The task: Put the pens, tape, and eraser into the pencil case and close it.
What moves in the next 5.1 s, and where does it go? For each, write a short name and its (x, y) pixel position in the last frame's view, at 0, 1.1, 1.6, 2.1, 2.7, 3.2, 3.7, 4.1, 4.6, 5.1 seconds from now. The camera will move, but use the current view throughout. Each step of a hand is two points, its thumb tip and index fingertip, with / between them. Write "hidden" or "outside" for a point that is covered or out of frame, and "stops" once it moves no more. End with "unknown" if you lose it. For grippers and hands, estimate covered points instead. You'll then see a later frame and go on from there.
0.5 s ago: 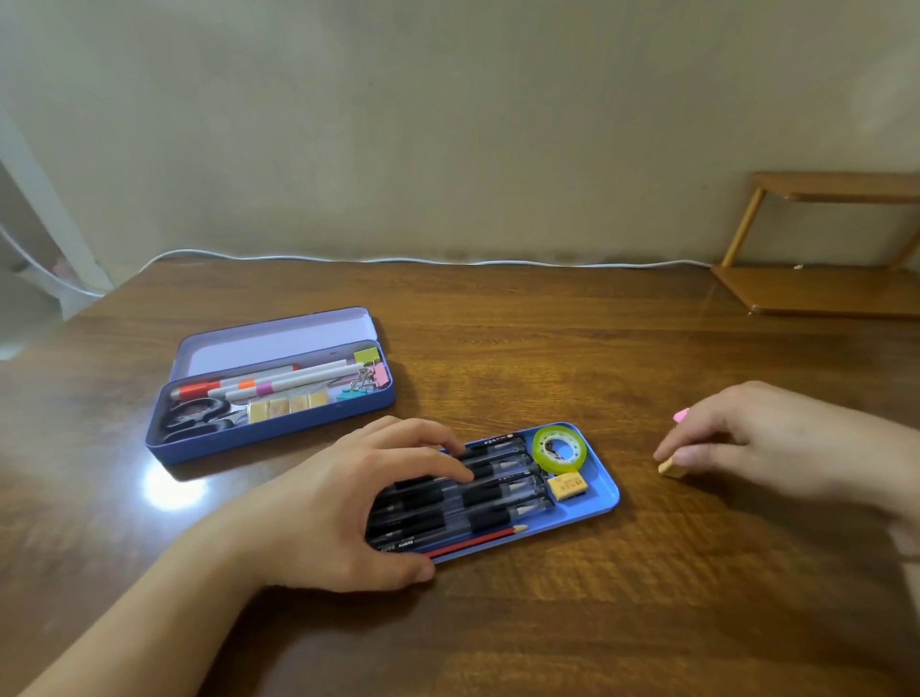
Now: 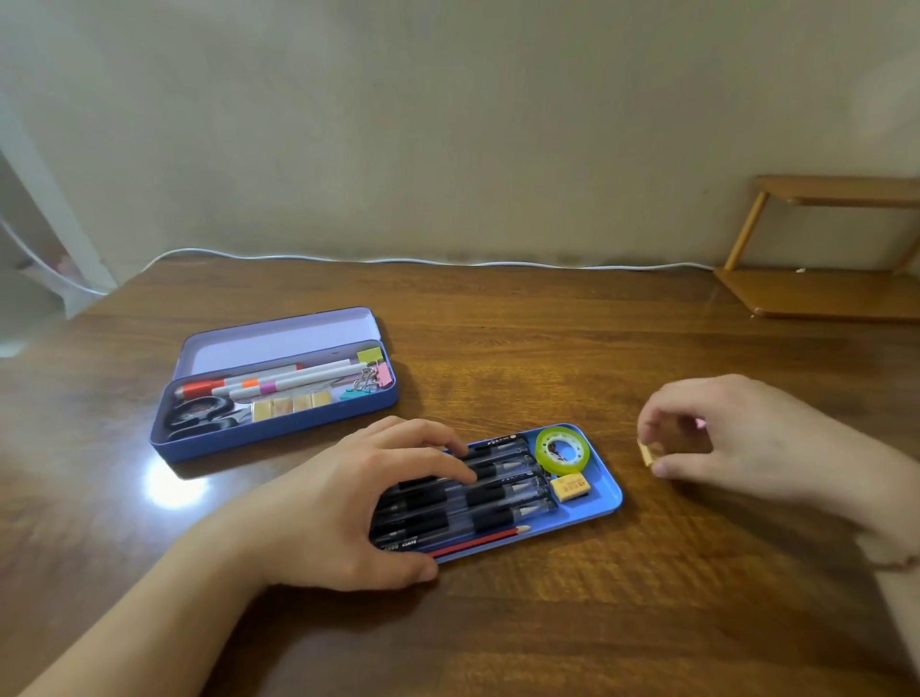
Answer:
yellow eraser: (647, 454) (605, 493) (600, 492) (600, 492) hidden hidden hidden (602, 490) (564, 459) (390, 370)
pink eraser marked A: (700, 423) (700, 423) (678, 432) (663, 438) (584, 496) (589, 502) (594, 509) (586, 505) (545, 473) (369, 378)
blue tray with pens and tape: (492, 497) (492, 497) (492, 497) (492, 497) (492, 497) (492, 497) (492, 497) (481, 499) (443, 465) (284, 377)
left hand: (444, 575)/(481, 478) (443, 575)/(483, 476) (441, 575)/(482, 477) (441, 574)/(480, 478) (442, 572)/(480, 479) (442, 571)/(480, 478) (444, 572)/(483, 475) (387, 611)/(428, 421) (342, 546)/(367, 374) (173, 444)/(166, 306)
right hand: (643, 478)/(639, 454) (591, 517)/(572, 505) (617, 490)/(600, 477) (658, 436)/(641, 431) (592, 518)/(587, 504) (572, 531)/(552, 519) (586, 546)/(553, 508) (588, 543)/(549, 384) (542, 513)/(514, 337) (365, 402)/(352, 277)

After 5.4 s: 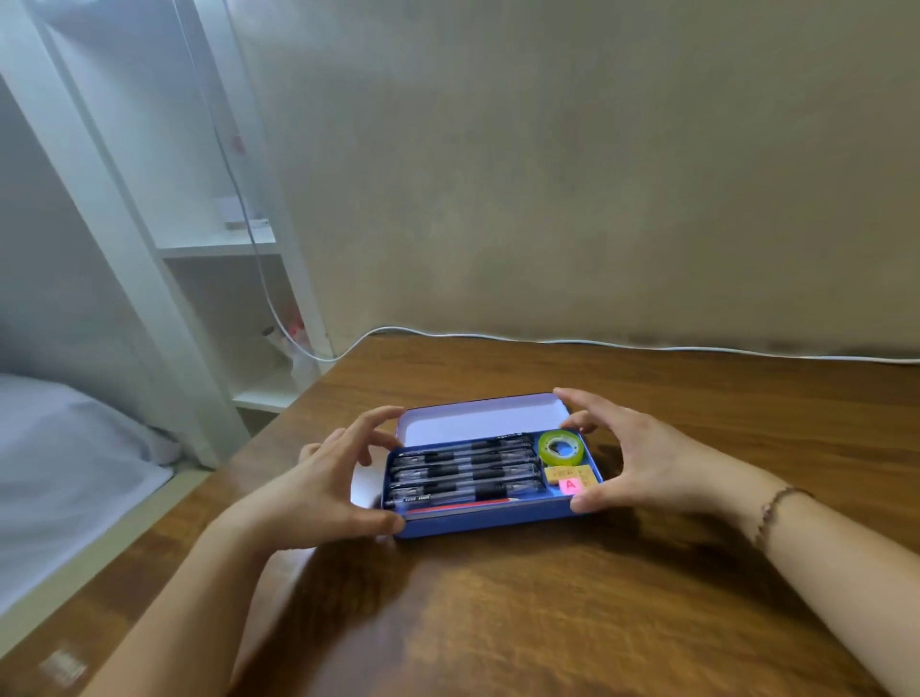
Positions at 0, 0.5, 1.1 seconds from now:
left hand: (406, 521)/(408, 409) (414, 522)/(413, 404) (361, 387)/(384, 394)
right hand: (566, 506)/(550, 385) (566, 498)/(551, 391) (594, 364)/(587, 356)

